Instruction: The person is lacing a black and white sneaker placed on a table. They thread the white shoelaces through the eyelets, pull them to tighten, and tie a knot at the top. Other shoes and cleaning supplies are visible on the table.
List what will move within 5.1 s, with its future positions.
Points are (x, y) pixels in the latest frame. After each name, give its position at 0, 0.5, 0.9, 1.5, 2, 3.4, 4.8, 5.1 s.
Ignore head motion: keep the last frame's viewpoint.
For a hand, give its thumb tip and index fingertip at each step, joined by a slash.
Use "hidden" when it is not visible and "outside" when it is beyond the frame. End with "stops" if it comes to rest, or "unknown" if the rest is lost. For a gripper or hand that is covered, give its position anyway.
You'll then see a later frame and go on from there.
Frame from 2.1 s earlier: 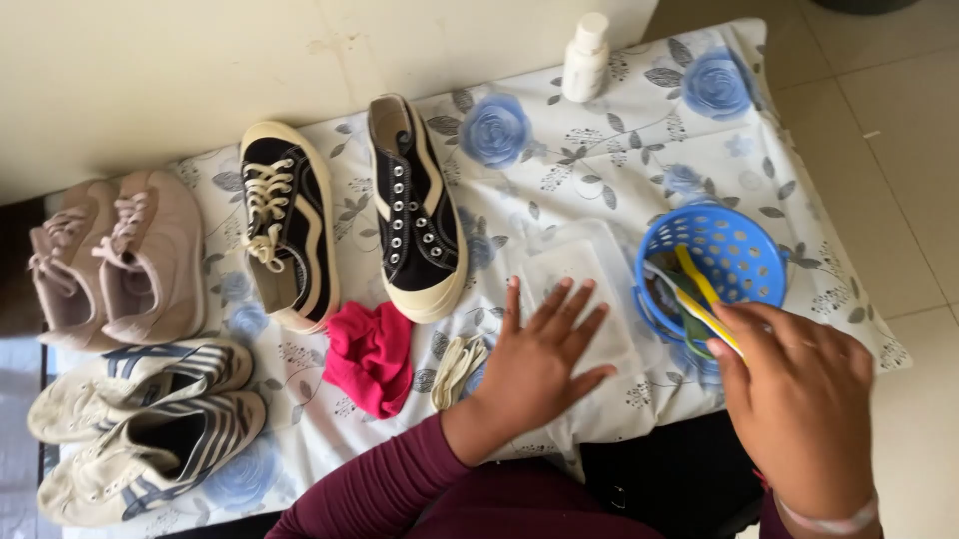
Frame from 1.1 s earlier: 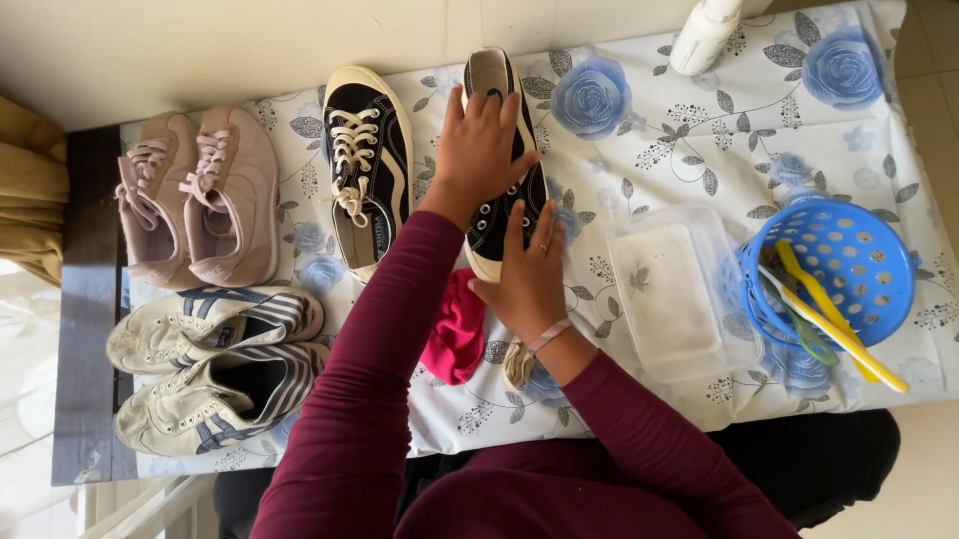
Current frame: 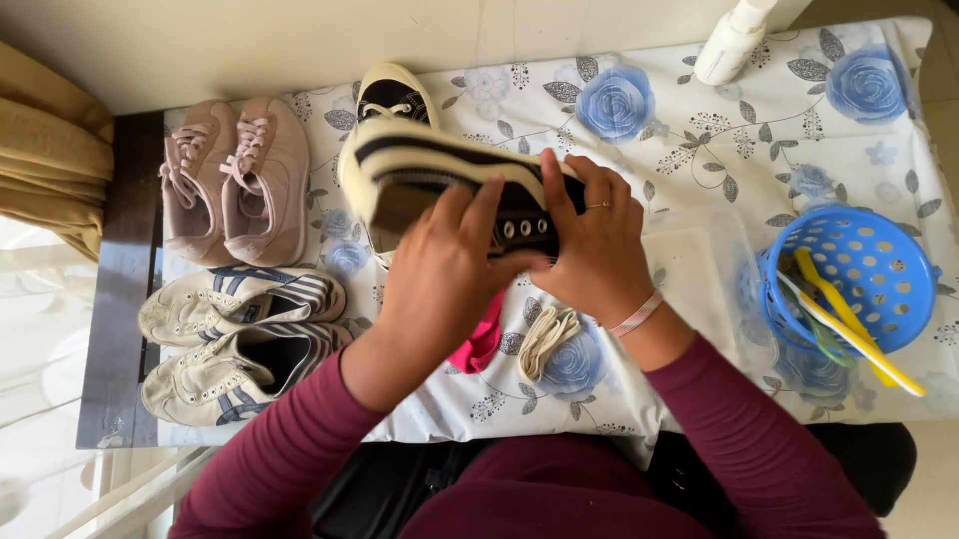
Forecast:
black and white sneaker being laced: (472, 187) (491, 285) (498, 287) (512, 274) (515, 286) (517, 314) stops
white shoelace: (547, 341) (547, 341) (547, 341) (549, 344) (551, 346) (524, 295) (515, 280) (511, 291)
left hand: (543, 267)/(498, 180) (505, 402)/(470, 298) (489, 332)/(480, 287) (481, 309)/(486, 260) (496, 335)/(517, 268) (523, 307)/(527, 297) (518, 311)/(520, 290) (530, 315)/(525, 291)
right hand: (528, 259)/(546, 152) (545, 270)/(458, 244) (552, 257)/(468, 265) (516, 343)/(501, 247) (568, 345)/(553, 284) (568, 289)/(551, 279) (517, 300)/(514, 279) (516, 294)/(515, 285)

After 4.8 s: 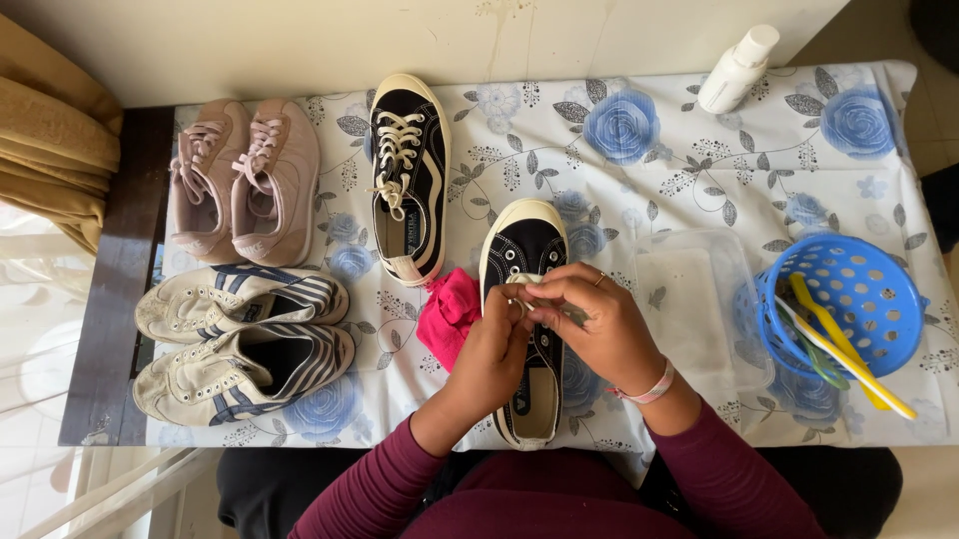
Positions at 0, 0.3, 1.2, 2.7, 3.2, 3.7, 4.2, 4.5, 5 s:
white shoelace: (527, 290) (524, 300) (554, 309) (567, 289) (538, 292) (572, 301) (593, 278) (591, 280) (574, 289)
left hand: (526, 322)/(529, 301) (538, 326)/(535, 302) (470, 294)/(476, 271) (522, 291)/(524, 285) (547, 243)/(561, 213) (593, 310)/(582, 321) (603, 314)/(611, 309) (575, 308)/(588, 277) (551, 276)/(545, 261)
right hand: (528, 310)/(527, 290) (528, 304)/(527, 295) (585, 281)/(563, 271) (608, 249)/(594, 279) (549, 313)/(543, 302) (591, 303)/(586, 296) (584, 250)/(604, 195) (585, 236)/(615, 155) (551, 302)/(571, 204)

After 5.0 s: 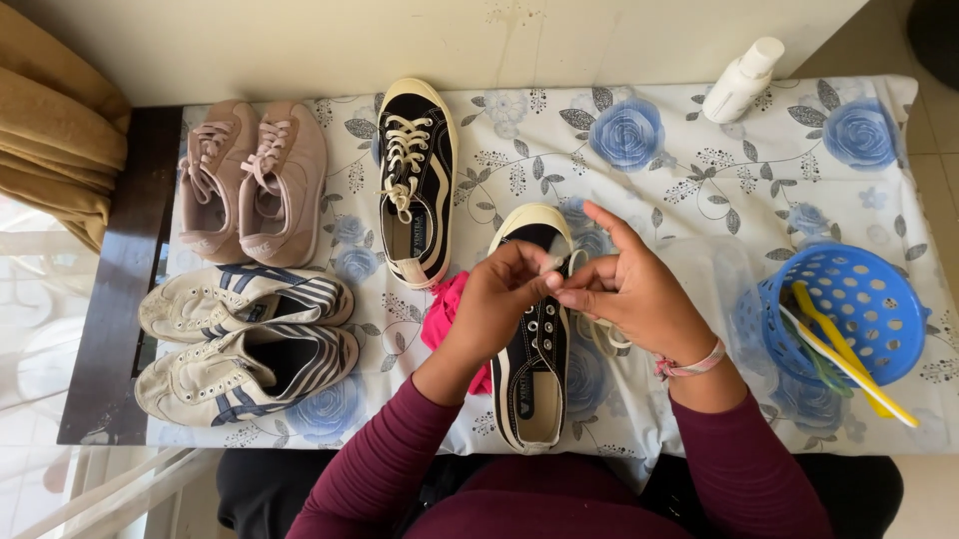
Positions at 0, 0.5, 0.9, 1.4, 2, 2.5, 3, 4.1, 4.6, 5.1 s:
white shoelace: (584, 292) (577, 301) (589, 305) (554, 252) (608, 309) (610, 306) (508, 254) (499, 243) (487, 241) (466, 231)
left hand: (561, 279)/(555, 264) (548, 268)/(547, 255) (529, 267)/(511, 235) (523, 272)/(503, 244) (499, 261)/(490, 249) (503, 253)/(496, 247) (482, 245)/(475, 242) (460, 221)/(461, 231) (509, 258)/(486, 223) (459, 224)/(475, 222)
right hand: (561, 304)/(582, 208) (562, 287)/(557, 249) (547, 242)/(546, 239) (536, 246)/(536, 247) (521, 252)/(524, 254) (529, 259)/(527, 242) (526, 254)/(521, 257) (510, 256)/(507, 242) (473, 208)/(461, 206) (478, 229)/(472, 190)

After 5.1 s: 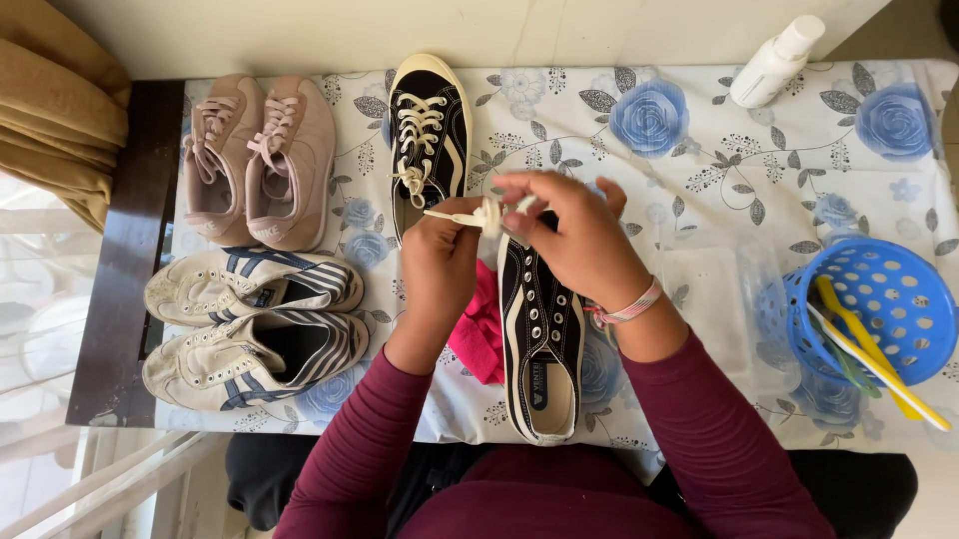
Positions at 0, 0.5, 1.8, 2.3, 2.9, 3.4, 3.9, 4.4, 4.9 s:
white shoelace: (487, 219) (483, 224) (528, 246) (538, 245) (531, 244) (499, 232) (474, 228) (448, 211) (439, 209)
left hand: (479, 210)/(497, 209) (443, 187)/(460, 190) (519, 252)/(522, 241) (524, 238)/(517, 245) (520, 239)/(509, 248) (472, 203)/(459, 230) (406, 182)/(400, 227) (300, 150)/(322, 193) (264, 136)/(298, 197)
right hand: (500, 216)/(495, 175) (542, 252)/(544, 237) (551, 248)/(559, 253) (547, 250)/(554, 244) (541, 242)/(548, 249) (547, 253)/(558, 262) (564, 254)/(569, 275) (567, 253)/(564, 268) (564, 269)/(563, 260)

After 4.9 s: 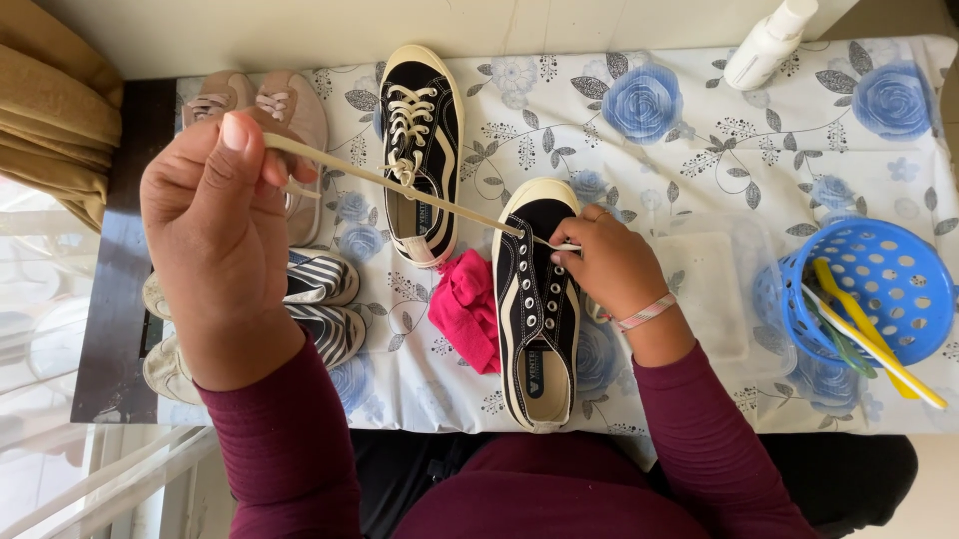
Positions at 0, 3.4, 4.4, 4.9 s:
white shoelace: (427, 198) (370, 205) (581, 248) (623, 234)
left hand: (239, 123)/(278, 185) outside/(1, 170) (564, 262)/(561, 267) (578, 287)/(560, 282)
right hand: (558, 257)/(557, 247) (612, 235)/(614, 242) (625, 261)/(618, 286) (717, 257)/(676, 304)

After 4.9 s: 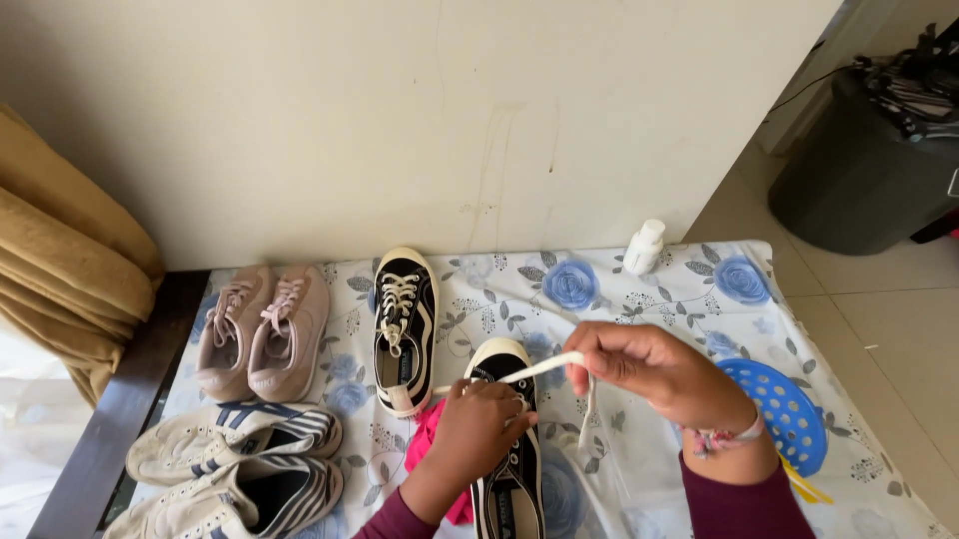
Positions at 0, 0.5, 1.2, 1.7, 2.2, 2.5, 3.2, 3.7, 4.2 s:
white shoelace: (551, 364) (496, 356) (505, 356) (508, 378) (525, 367) (508, 411) stops
left hand: (532, 416)/(519, 415) (502, 362)/(472, 319) (511, 376)/(511, 323) (462, 365)/(459, 349) (517, 367)/(513, 358) (527, 374)/(526, 376) (513, 375)/(510, 377) stops
right hand: (583, 357)/(573, 391) (505, 345)/(485, 352) (524, 353)/(514, 352) (565, 365)/(552, 348) (560, 370)/(552, 356) (532, 369)/(527, 360) (540, 374)/(522, 370) (535, 382)/(522, 362) (538, 382)/(529, 351)

